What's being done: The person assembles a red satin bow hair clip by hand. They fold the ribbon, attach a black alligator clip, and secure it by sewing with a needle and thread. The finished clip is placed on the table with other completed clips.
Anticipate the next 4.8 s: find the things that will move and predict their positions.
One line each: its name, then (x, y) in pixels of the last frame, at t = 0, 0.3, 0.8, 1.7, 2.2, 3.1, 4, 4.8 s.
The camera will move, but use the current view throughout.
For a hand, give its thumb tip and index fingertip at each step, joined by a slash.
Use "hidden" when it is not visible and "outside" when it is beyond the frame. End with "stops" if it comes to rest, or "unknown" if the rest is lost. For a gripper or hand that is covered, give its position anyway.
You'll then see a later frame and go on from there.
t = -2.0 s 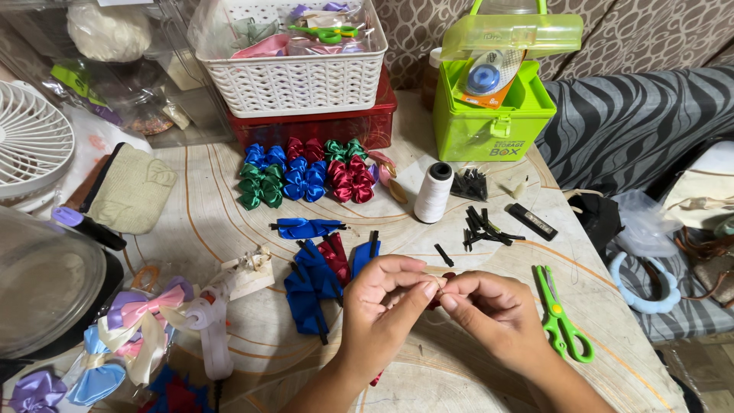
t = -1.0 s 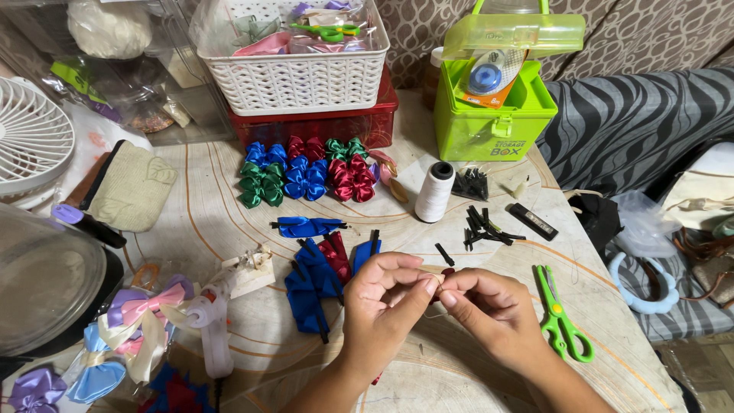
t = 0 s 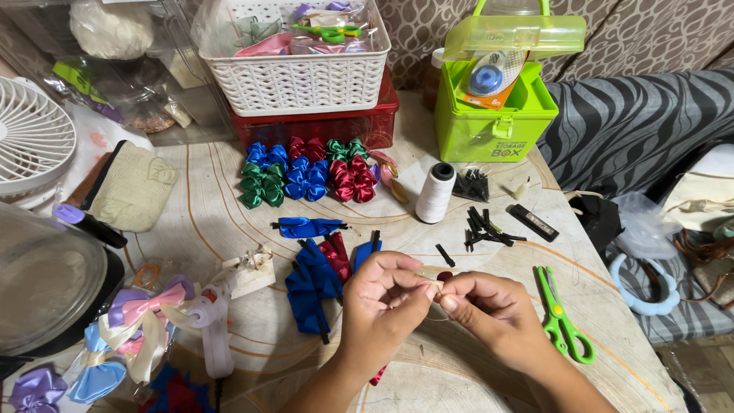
red satin ribbon piece: (444, 276) (442, 274) (443, 268) (437, 272) (436, 288) (438, 307) hidden (421, 284)
needle with white thread: (437, 283) (436, 283) (441, 278) (436, 284) (438, 276) (435, 281) (436, 270) (419, 261)
left hand: (428, 290)/(416, 268) (424, 290)/(414, 272) (429, 282)/(433, 271) (424, 279)/(428, 278) (429, 277)/(429, 275) (425, 281)/(429, 280) (419, 274)/(428, 261) (406, 260)/(420, 251)
right hand: (449, 305)/(442, 300) (446, 301)/(438, 299) (452, 290)/(442, 288) (446, 290)/(440, 291) (444, 283)/(436, 285) (459, 295)/(447, 285) (445, 279)/(440, 279) (430, 291)/(432, 296)

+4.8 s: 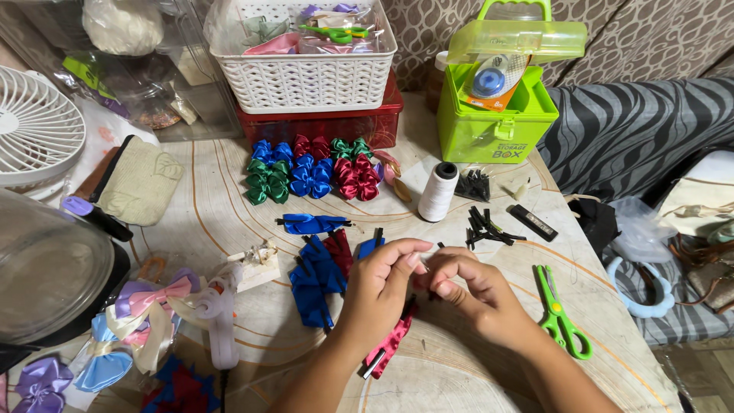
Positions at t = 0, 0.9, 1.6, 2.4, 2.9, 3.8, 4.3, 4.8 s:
red satin ribbon piece: (427, 279) (431, 292) (443, 287) hidden hidden hidden hidden hidden
needle with white thread: (425, 256) (448, 268) (449, 271) stops
left hand: (414, 255)/(427, 246) (435, 270)/(447, 273) stops
right hand: (436, 286)/(437, 291) (464, 278)/(459, 277) (454, 286)/(450, 279) stops

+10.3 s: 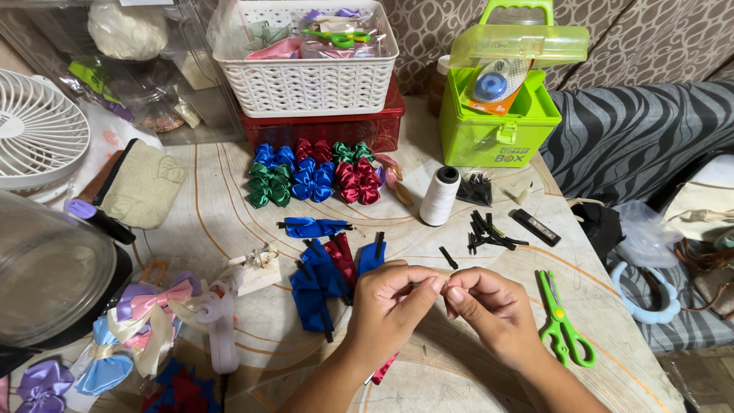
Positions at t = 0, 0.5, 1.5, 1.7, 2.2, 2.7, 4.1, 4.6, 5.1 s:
red satin ribbon piece: hidden hidden (437, 314) (436, 314) (439, 319) (438, 330) (473, 271) (496, 287) (461, 315)
needle with white thread: (444, 280) (445, 280) (445, 279) (445, 279) (434, 270) (426, 264) (429, 247) (445, 257) (445, 278)
left hand: (436, 283)/(440, 282) (439, 285)/(444, 282) (438, 285)/(442, 282) (435, 284)/(438, 278) (420, 270)/(424, 262) (407, 261)/(410, 253) (401, 253)/(412, 250) (414, 259)/(422, 256) (433, 275)/(435, 274)
right hand: (456, 295)/(445, 293) (455, 292)/(445, 293) (459, 289)/(449, 292) (454, 289)/(447, 291) (444, 303)/(445, 309) (440, 318)/(442, 321) (536, 233)/(528, 237) (561, 243)/(553, 245) (467, 282)/(460, 275)

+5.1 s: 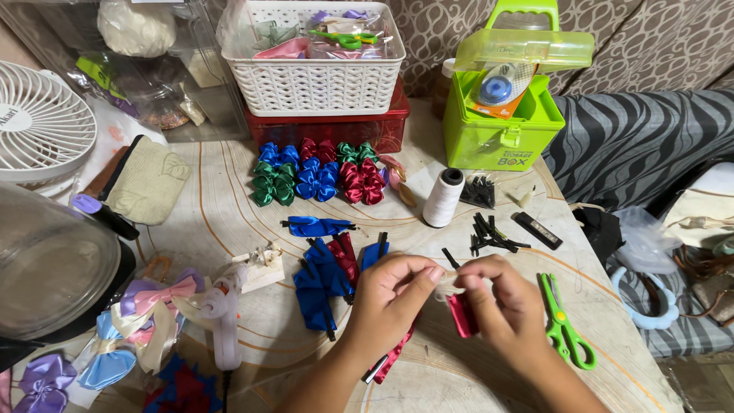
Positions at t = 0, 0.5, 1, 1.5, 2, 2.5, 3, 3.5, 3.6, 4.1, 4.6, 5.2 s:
red satin ribbon piece: (463, 314) (444, 327) (438, 314) (434, 326) (430, 317) stops
right hand: (469, 282)/(463, 276) (463, 292)/(458, 284) (451, 296)/(448, 288) (450, 295)/(449, 286) (451, 295)/(447, 287) (451, 295)/(446, 286) (452, 295)/(446, 289) (452, 295)/(447, 288) (451, 295)/(447, 289) (454, 294)/(448, 285) (458, 292)/(453, 288) (460, 288)/(452, 282)

